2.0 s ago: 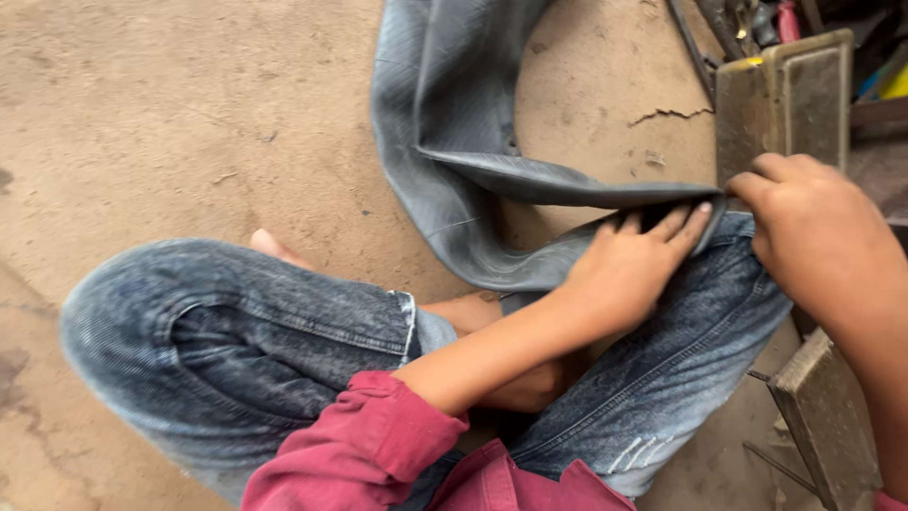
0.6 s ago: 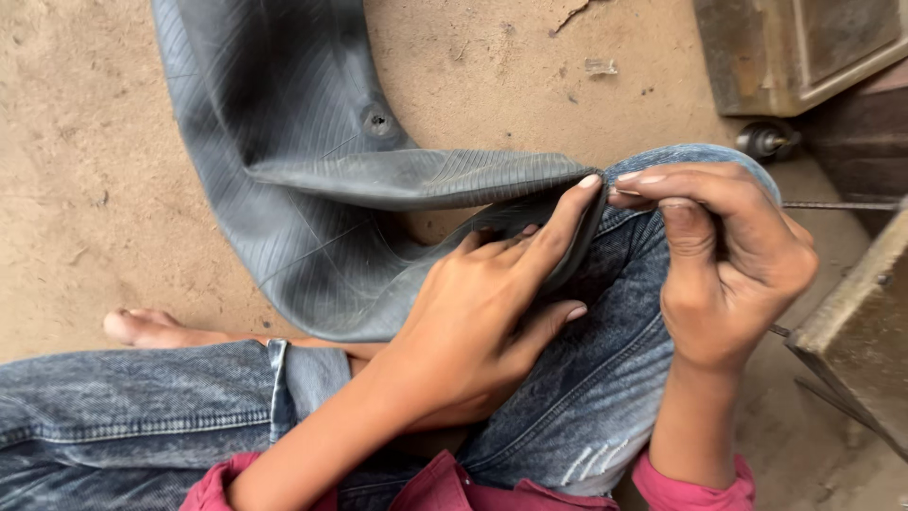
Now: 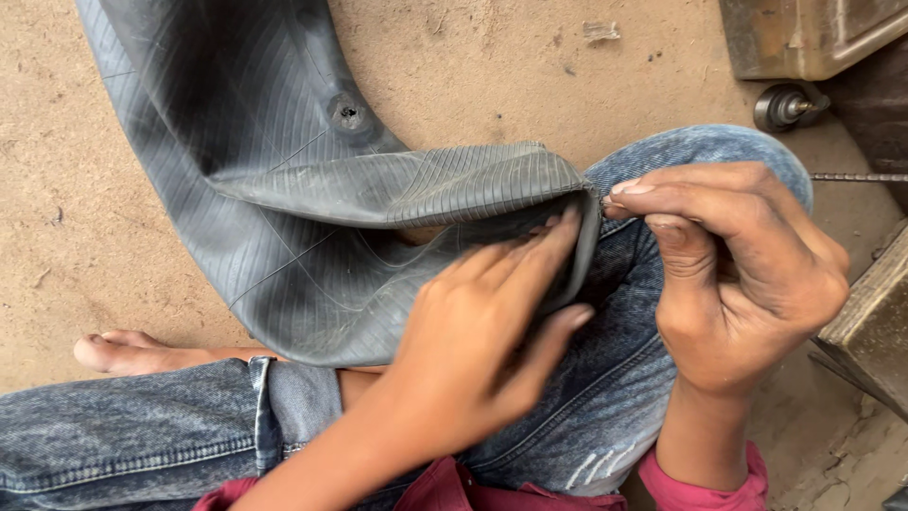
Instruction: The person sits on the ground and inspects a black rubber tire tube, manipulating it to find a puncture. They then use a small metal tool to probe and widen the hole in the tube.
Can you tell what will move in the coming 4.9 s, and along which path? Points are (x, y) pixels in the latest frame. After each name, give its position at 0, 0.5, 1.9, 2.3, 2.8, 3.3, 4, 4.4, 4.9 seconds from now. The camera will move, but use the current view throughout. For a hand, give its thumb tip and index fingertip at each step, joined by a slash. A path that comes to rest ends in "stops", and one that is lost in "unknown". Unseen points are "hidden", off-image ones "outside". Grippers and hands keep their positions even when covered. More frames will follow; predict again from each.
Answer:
black rubber inner tube: (326, 199) (286, 204) (281, 200) (282, 198) (284, 194) (286, 200) (277, 228) (237, 258) (56, 304)
thin small probe stick: (610, 203) hidden hidden hidden (644, 206) (627, 196) (559, 285) hidden hidden
left hand: (580, 304)/(568, 201) (591, 245)/(569, 240) (559, 249)/(560, 222) (560, 250)/(563, 220) (566, 252)/(566, 223) (567, 248)/(562, 219) (437, 259)/(466, 235) (305, 275)/(276, 218) (464, 204)/(482, 160)
right hand: (647, 186)/(646, 190) (625, 207)/(623, 192) (655, 214)/(649, 209) (623, 202)/(623, 189) (661, 229)/(672, 209) (647, 205)/(652, 197) (504, 296)/(514, 207) (456, 413)/(452, 343) (353, 388)/(385, 276)

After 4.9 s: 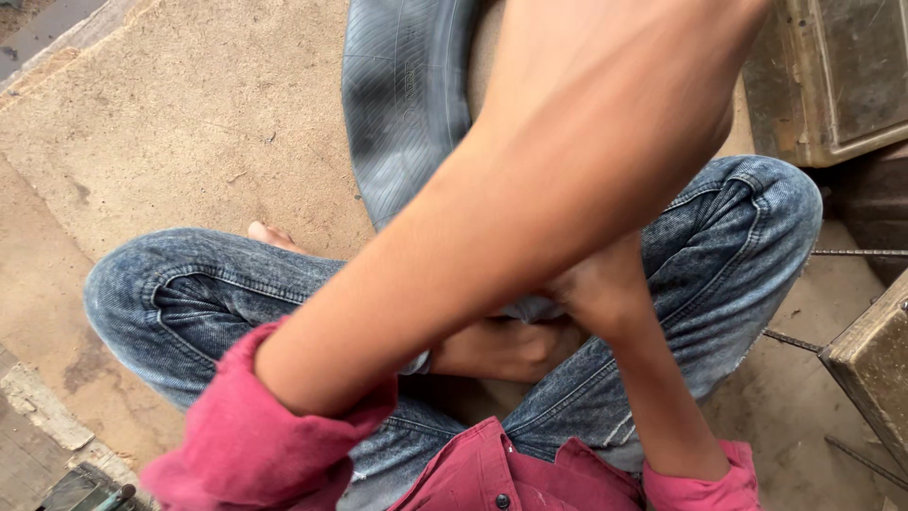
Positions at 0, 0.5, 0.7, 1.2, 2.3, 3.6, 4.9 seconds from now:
black rubber inner tube: (409, 121) (474, 191) (496, 172) (503, 156) (426, 137) (584, 120) (460, 206)
thin small probe stick: hidden hidden (607, 133) (599, 98) (676, 54) hidden (513, 284)
left hand: (684, 43)/(697, 24) (649, 35)/(632, 25) (590, 62)/(564, 45) (523, 221)/(507, 130) (561, 175)/(526, 162) (589, 257)/(494, 142) (598, 347)/(598, 280)
right hand: (499, 256)/(539, 185) (536, 176)/(556, 128) (563, 144)/(575, 97) (550, 119)/(561, 80) (601, 82)/(596, 143) (493, 65)/(424, 48) (610, 314)/(630, 260)

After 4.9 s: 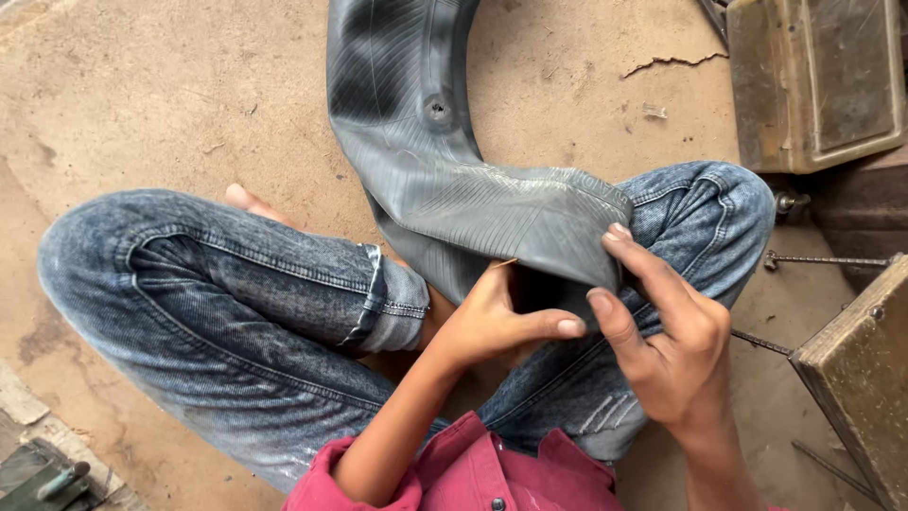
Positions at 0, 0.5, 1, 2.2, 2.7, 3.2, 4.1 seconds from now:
black rubber inner tube: (454, 185) (438, 123) (444, 146) (466, 149) (582, 85) (439, 231) (397, 175)
thin small probe stick: (502, 264) (580, 56) (606, 133) hidden hidden hidden (564, 17)
left hand: (583, 326)/(585, 265) (585, 163)/(590, 129) (604, 210)/(602, 173) unknown
right hand: (596, 292)/(617, 240) (589, 226)/(602, 170) (592, 249)/(596, 218) (529, 85)/(530, 41) (520, 214)/(536, 233) (494, 335)/(532, 342) (575, 208)/(592, 112)

